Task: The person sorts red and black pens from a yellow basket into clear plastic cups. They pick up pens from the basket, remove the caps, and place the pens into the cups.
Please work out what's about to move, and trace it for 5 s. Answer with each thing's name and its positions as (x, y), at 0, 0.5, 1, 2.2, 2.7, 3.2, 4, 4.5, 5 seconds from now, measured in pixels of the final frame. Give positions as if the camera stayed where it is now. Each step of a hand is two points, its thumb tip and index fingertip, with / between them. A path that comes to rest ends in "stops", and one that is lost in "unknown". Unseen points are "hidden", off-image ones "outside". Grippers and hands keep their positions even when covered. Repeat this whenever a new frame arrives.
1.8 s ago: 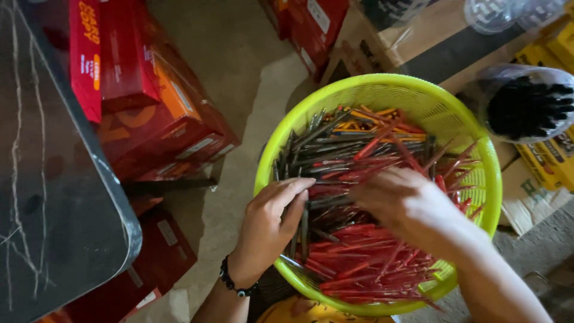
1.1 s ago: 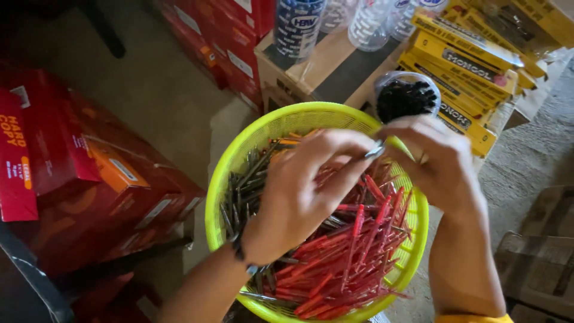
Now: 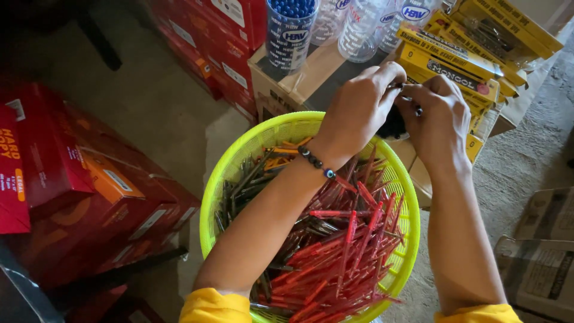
black pen: (399, 86) (394, 87) (388, 92) hidden hidden hidden hidden hidden hidden
black pen: hidden hidden hidden hidden hidden hidden (316, 206) (409, 129) (420, 88)
left hand: (398, 89)/(400, 75) (390, 91)/(391, 80) (386, 94)/(388, 84) unknown
right hand: (404, 103)/(402, 90) (402, 97)/(404, 88) (396, 99)/(395, 89) (325, 175)/(319, 159) (298, 212)/(286, 199) (304, 258)/(295, 246) (358, 207)/(356, 193) (413, 127)/(415, 112) (416, 101)/(417, 87)

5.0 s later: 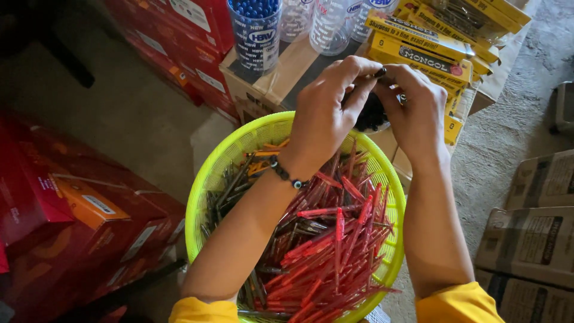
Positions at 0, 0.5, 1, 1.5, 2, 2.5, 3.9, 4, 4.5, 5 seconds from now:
black pen: hidden hidden hidden hidden hidden hidden (270, 196) (274, 187) (365, 104) (391, 76)
left hand: (372, 80)/(374, 66) (368, 78)/(370, 65) (368, 85)/(372, 68) (359, 88)/(363, 74) (346, 120)/(346, 96) (249, 247)/(246, 233) (241, 223)/(230, 213) (245, 213)/(231, 200) (345, 119)/(345, 103) (379, 88)/(382, 72)
right hand: (381, 86)/(380, 72) (380, 82)/(381, 69) (381, 85)/(380, 68) (378, 90)/(373, 78) (375, 94)/(373, 81) (272, 242)/(259, 233) (305, 187)/(301, 173) (311, 179)/(308, 163) (378, 100)/(374, 88) (395, 89)/(387, 77)

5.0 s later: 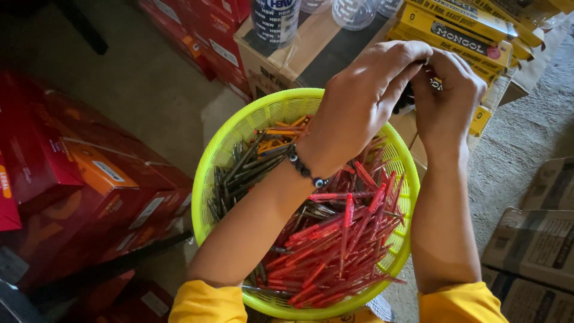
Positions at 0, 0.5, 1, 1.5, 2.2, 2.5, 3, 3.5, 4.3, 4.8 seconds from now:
black pen: (425, 61) (423, 55) (407, 60) hidden hidden hidden hidden hidden hidden hidden
black pen: hidden hidden hidden hidden hidden hidden hidden hidden (315, 189) (405, 74)
left hand: (413, 72)/(419, 54) (414, 61)/(421, 43) (405, 65)/(410, 48) (403, 64)/(408, 54) (389, 72)/(401, 53) (379, 85)/(395, 51) (283, 205)/(286, 185) (270, 240)/(261, 243) (291, 211)/(282, 195) (409, 81)/(396, 69)
right hand: (425, 76)/(419, 63) (426, 69)/(428, 57) (419, 67)/(420, 52) (417, 70)/(417, 62) (417, 86)/(408, 69) (417, 90)/(406, 69) (306, 213)/(294, 204) (280, 235)/(278, 229) (352, 171)/(348, 165) (413, 82)/(414, 68)

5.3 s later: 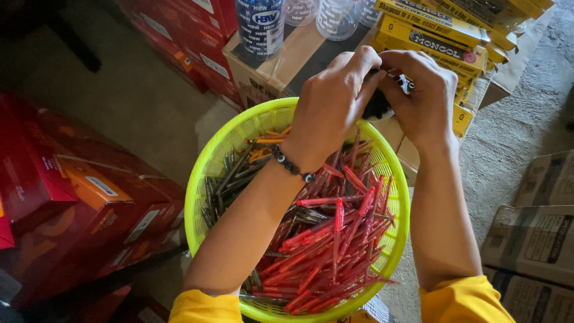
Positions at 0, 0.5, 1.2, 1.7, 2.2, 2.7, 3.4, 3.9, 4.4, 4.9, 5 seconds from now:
clear cup full of black pens: (376, 99) (376, 99) (376, 90) (375, 87) (354, 63) (309, 57) (304, 55) (301, 48) (296, 51) stops
left hand: (379, 75)/(375, 60) (369, 69)/(365, 61) (369, 68)/(362, 58) (362, 122)/(350, 61) (346, 100)/(330, 37) (308, 82)/(290, 44) (299, 91)/(288, 72) (298, 88)/(284, 58) (292, 86)/(277, 67) stops
right hand: (384, 77)/(383, 58) (382, 73)/(382, 64) (406, 114)/(420, 91) (383, 121)/(408, 76) (361, 97)/(385, 40) (322, 87)/(332, 50) (323, 94)/(325, 74) (313, 102)/(318, 73) (315, 97)/(320, 75) (340, 42)/(353, 6) (338, 39)/outside

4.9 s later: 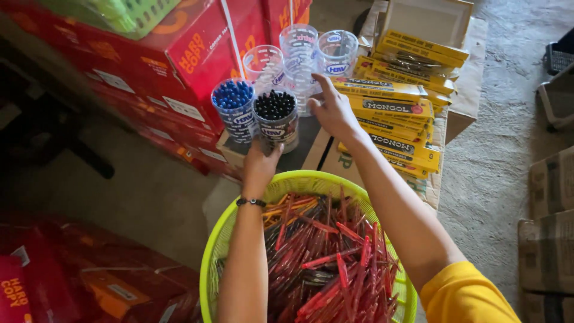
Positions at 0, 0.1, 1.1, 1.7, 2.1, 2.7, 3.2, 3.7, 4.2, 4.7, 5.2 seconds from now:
clear cup with pink Matrix lettering: (303, 83) (303, 83) (337, 135) (341, 126) stops
black pen: hidden hidden hidden hidden hidden hidden hidden (272, 244) (275, 238) (277, 240) (357, 166)
left hand: (282, 145)/(266, 131) (281, 145)/(266, 133) (270, 143)/(266, 142) (247, 223)/(236, 208) (262, 267)/(255, 254) (272, 277)/(263, 267) (269, 275)/(258, 259) (259, 273)/(252, 261) (261, 275)/(254, 262) (262, 275)/(256, 261) (321, 204)/(319, 178)
right hand: (311, 102)/(314, 73) (309, 99)/(311, 67) (349, 156)/(353, 145) (312, 197)/(303, 170) (291, 238)/(286, 232) (288, 251)/(278, 241) (286, 250)/(279, 241) (293, 219)/(288, 212) (298, 208)/(290, 205) (298, 212)/(293, 206) (399, 140)/(410, 130)

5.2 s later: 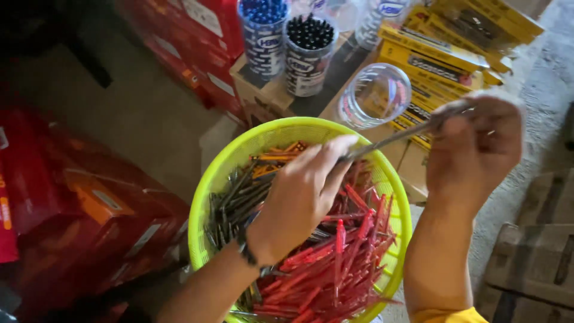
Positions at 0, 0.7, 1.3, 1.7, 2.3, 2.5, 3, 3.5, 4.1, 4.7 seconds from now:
black pen: (396, 136) (428, 88) (407, 92) (404, 91) (392, 91) (380, 109) hidden hidden hidden hidden
left hand: (346, 167)/(351, 139) (384, 100)/(385, 87) (395, 101)/(400, 89) (380, 99)/(383, 84) (379, 103)/(381, 88) (380, 118)/(380, 107) (379, 119)/(377, 112) (381, 118)/(381, 105) (274, 208)/(272, 190) (262, 220)/(261, 211)
right hand: (452, 120)/(467, 112) (489, 83)/(493, 78) (423, 92)/(430, 83) (442, 93)/(448, 86) (405, 101)/(405, 91) (386, 113)/(386, 104) (384, 115)/(383, 106) (394, 107)/(393, 98) (299, 198)/(292, 186) (288, 211)/(280, 204)

